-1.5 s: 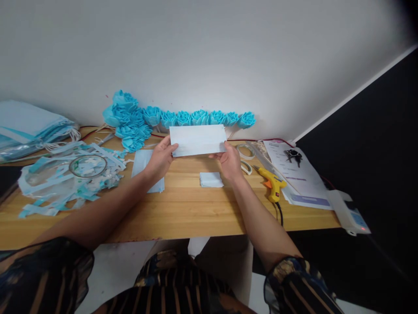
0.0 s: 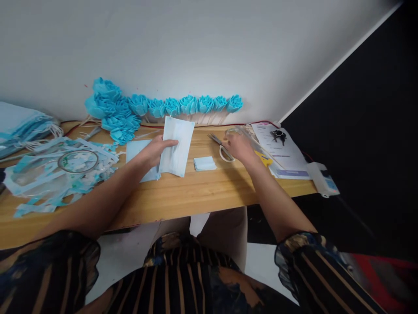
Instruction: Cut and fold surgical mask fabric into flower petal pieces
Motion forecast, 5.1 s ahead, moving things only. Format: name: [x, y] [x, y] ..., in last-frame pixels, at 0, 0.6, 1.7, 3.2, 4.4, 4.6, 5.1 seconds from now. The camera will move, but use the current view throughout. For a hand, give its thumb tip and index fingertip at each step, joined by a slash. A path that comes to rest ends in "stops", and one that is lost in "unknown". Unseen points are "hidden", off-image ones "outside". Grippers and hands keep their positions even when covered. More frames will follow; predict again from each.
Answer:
light blue mask fabric sheet: [177, 147] [178, 145] [169, 140] [169, 142] [169, 144] stops
white-handled scissors: hidden [227, 126] [205, 142] [203, 143] stops
left hand: [180, 141]/[178, 138] [180, 137]/[178, 137] [176, 132]/[171, 137] [177, 132]/[172, 139] [180, 135]/[176, 137] [181, 137]/[178, 138] [182, 138]/[179, 141]

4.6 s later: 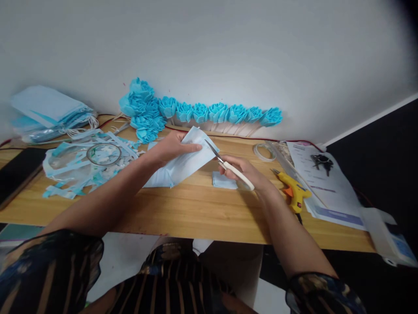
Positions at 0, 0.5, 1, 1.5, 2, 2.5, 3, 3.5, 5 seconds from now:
light blue mask fabric sheet: [190, 155] [191, 157] [192, 158] [192, 159] [192, 160] [193, 164] [194, 165] [193, 166] [191, 171]
left hand: [204, 149]/[200, 149] [205, 150]/[200, 151] [205, 147]/[200, 152] [204, 148]/[200, 152] [204, 148]/[202, 149] [206, 154]/[202, 156] [207, 155]/[200, 158] [206, 156]/[201, 158] [208, 156]/[201, 161]
right hand: [220, 172]/[211, 164] [220, 173]/[212, 166] [219, 172]/[214, 169] [217, 175]/[209, 164] [218, 174]/[210, 162] [221, 177]/[219, 174] [218, 175]/[221, 175] [217, 176]/[217, 175] [216, 177]/[207, 168]

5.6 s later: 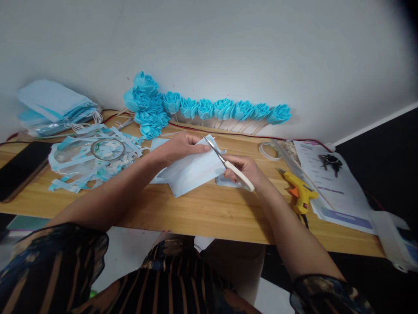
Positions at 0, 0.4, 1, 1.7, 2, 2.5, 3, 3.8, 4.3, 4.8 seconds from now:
light blue mask fabric sheet: [194, 167] [192, 170] [193, 170] [213, 140] [215, 136] [223, 128] [224, 129] [192, 99] [189, 103] [211, 91]
white-handled scissors: [228, 164] [227, 164] [227, 164] [249, 146] [252, 145] [256, 146] [249, 146] [234, 152] [229, 158] [234, 154]
left hand: [210, 150]/[206, 156] [211, 151]/[199, 160] [212, 149]/[203, 161] [203, 135]/[199, 137] [199, 128]/[195, 132] [209, 137]/[214, 139] [227, 127]/[229, 129] [212, 113]/[204, 113] [216, 124]/[203, 120] [226, 126]/[215, 124]
right hand: [219, 174]/[211, 160] [220, 175]/[209, 162] [217, 174]/[209, 162] [244, 143]/[238, 150] [247, 141]/[243, 152] [256, 137]/[246, 149] [240, 145]/[234, 142] [235, 147]/[217, 144] [226, 157]/[211, 151] [228, 153]/[216, 146]

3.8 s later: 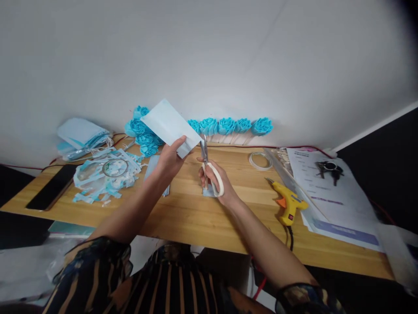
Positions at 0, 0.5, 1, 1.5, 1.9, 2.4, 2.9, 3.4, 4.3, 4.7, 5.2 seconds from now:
light blue mask fabric sheet: [171, 127] [168, 132] [184, 121] [194, 118] [194, 120] [193, 121] [192, 122] [192, 122] [192, 124] [191, 124] [188, 132]
left hand: [188, 137]/[185, 135] [189, 146]/[183, 142] [199, 147]/[192, 145] [206, 147]/[199, 143] [206, 148]/[199, 144] [207, 148]/[199, 144] [208, 147]/[200, 144] [207, 147]/[200, 146] [206, 147]/[200, 146] [205, 147]/[200, 148] [195, 134]/[197, 132]
right hand: [204, 165]/[197, 160] [197, 174]/[193, 167] [199, 170]/[197, 162] [206, 167]/[204, 158] stops

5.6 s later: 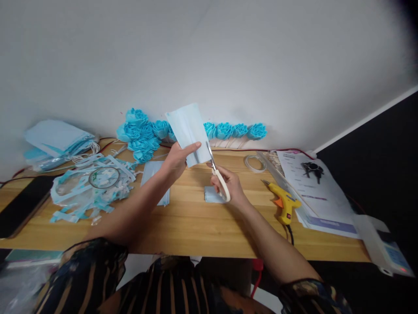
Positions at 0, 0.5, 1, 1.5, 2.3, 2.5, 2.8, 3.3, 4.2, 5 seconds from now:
light blue mask fabric sheet: [189, 134] [194, 135] [200, 140] [200, 141] [197, 139] [197, 139] [197, 139] [197, 139] [197, 139] [193, 143]
left hand: [205, 143]/[200, 139] [208, 148]/[202, 143] [212, 152]/[205, 150] [211, 152]/[206, 152] [210, 152]/[205, 150] [210, 152]/[205, 150] [210, 152]/[205, 150] [210, 151]/[205, 150] [210, 152]/[205, 150] [205, 144]/[198, 143]
right hand: [209, 177]/[204, 164] [214, 175]/[207, 169] [214, 174]/[208, 171] [212, 175]/[208, 172] [211, 174]/[210, 173] [211, 173]/[210, 173] [212, 173]/[211, 174] [212, 173]/[209, 171] [210, 174]/[207, 170] [208, 176]/[207, 174]

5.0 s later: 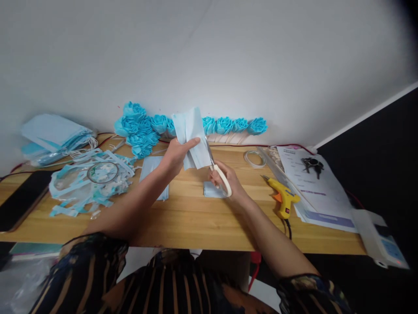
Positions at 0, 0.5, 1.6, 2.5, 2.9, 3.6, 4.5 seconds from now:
light blue mask fabric sheet: [192, 138] [191, 139] [201, 148] stops
left hand: [204, 138]/[198, 137] [202, 139]/[197, 137] [211, 149]/[207, 149] [209, 145]/[205, 144] stops
right hand: [207, 171]/[206, 169] [210, 171]/[207, 171] [210, 167]/[206, 164] [213, 166]/[207, 162] [213, 166]/[209, 166] [212, 165]/[210, 168] [210, 166]/[210, 169]

